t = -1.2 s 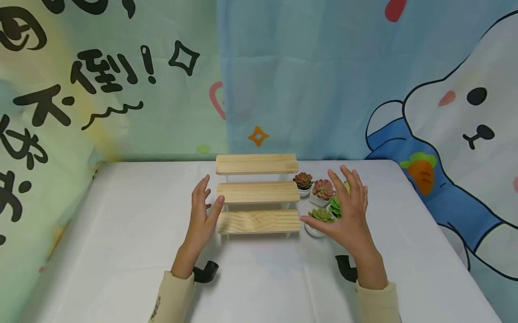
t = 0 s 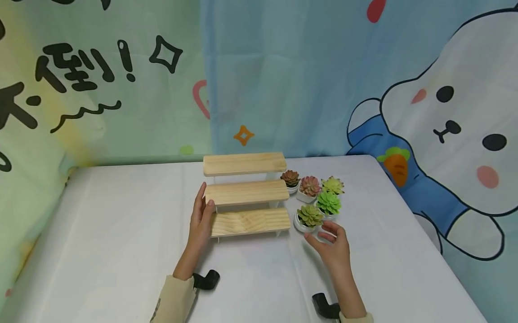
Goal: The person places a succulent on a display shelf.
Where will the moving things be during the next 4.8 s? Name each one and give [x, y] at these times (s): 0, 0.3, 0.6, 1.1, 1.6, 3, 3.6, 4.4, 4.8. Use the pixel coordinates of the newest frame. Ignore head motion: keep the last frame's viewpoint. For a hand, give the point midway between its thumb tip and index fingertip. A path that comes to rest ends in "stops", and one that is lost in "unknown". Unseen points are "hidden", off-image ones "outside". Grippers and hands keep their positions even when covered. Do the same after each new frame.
olive-green succulent in white pot: [308, 219] [308, 219] [308, 218] [308, 219] [309, 220] [301, 205] [287, 194] [265, 179] [258, 171]
right hand: [329, 222] [325, 219] [322, 216] [322, 216] [322, 216] [314, 202] [299, 192] [278, 178] [271, 170]

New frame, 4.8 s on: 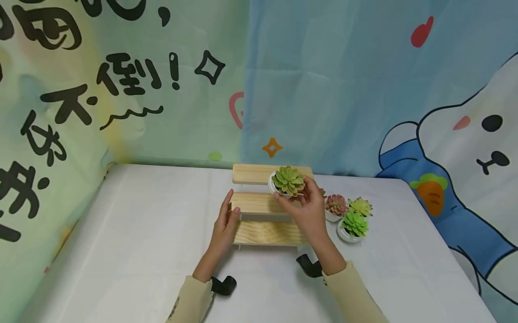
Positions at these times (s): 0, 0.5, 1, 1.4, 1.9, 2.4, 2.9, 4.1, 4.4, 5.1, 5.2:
olive-green succulent in white pot: [286, 183] [271, 174] [260, 165] [256, 165] stops
right hand: [299, 183] [285, 173] [274, 165] [271, 165] [269, 165] [266, 167] [275, 165] [337, 189] [348, 199] [372, 217] [371, 218]

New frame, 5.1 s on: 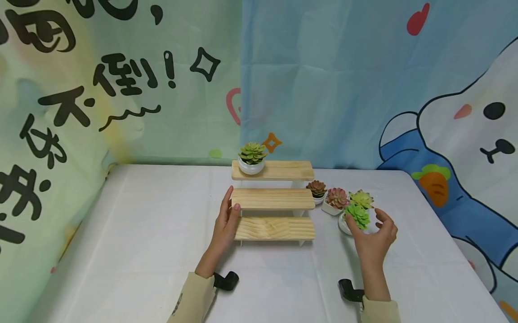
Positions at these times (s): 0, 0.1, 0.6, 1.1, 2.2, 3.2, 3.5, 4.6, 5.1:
bright green succulent in white pot: [355, 219] [355, 219] [356, 219] [356, 219] [362, 216] [338, 197] [338, 189] [317, 172] [305, 166]
right hand: [372, 209] [371, 210] [367, 215] [366, 216] [370, 210] [349, 192] [347, 185] [326, 169] [317, 163]

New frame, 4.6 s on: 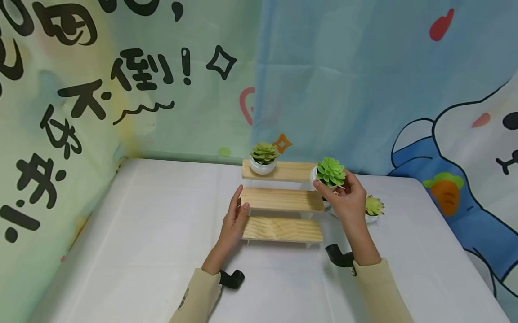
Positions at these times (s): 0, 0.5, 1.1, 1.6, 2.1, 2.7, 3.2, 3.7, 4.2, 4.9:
bright green succulent in white pot: [329, 175] [317, 168] [309, 165] [301, 162] [298, 162] stops
right hand: [338, 173] [328, 166] [318, 163] [311, 160] [306, 163] [309, 163] [318, 166] [338, 170] [361, 179] [385, 188]

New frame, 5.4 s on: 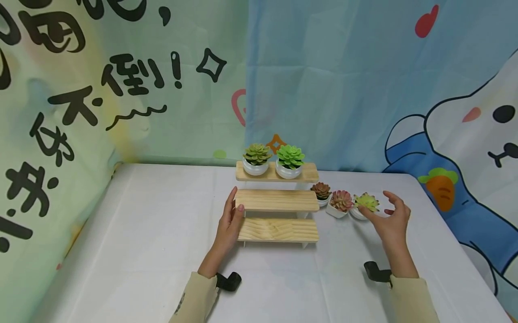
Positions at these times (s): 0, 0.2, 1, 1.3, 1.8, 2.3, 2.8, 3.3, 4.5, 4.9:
pale yellow-green succulent in white pot: [365, 206] [365, 206] [364, 206] [364, 206] [369, 207] [379, 206] [371, 202] [352, 202] [312, 197] [296, 195]
right hand: [383, 196] [382, 198] [374, 203] [374, 203] [379, 204] [387, 200] [380, 198] [362, 197] [324, 193] [309, 190]

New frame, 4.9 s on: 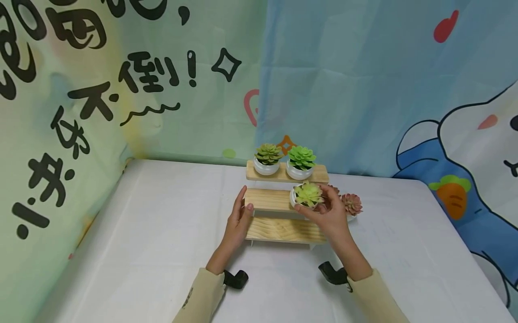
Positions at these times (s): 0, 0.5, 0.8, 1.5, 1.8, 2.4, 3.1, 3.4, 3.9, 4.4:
pale yellow-green succulent in white pot: [306, 196] [284, 195] [275, 195] [270, 193] stops
right hand: [319, 192] [298, 192] [289, 192] [284, 189] [286, 189] [286, 190] [302, 194] [315, 195] [336, 196] [362, 199]

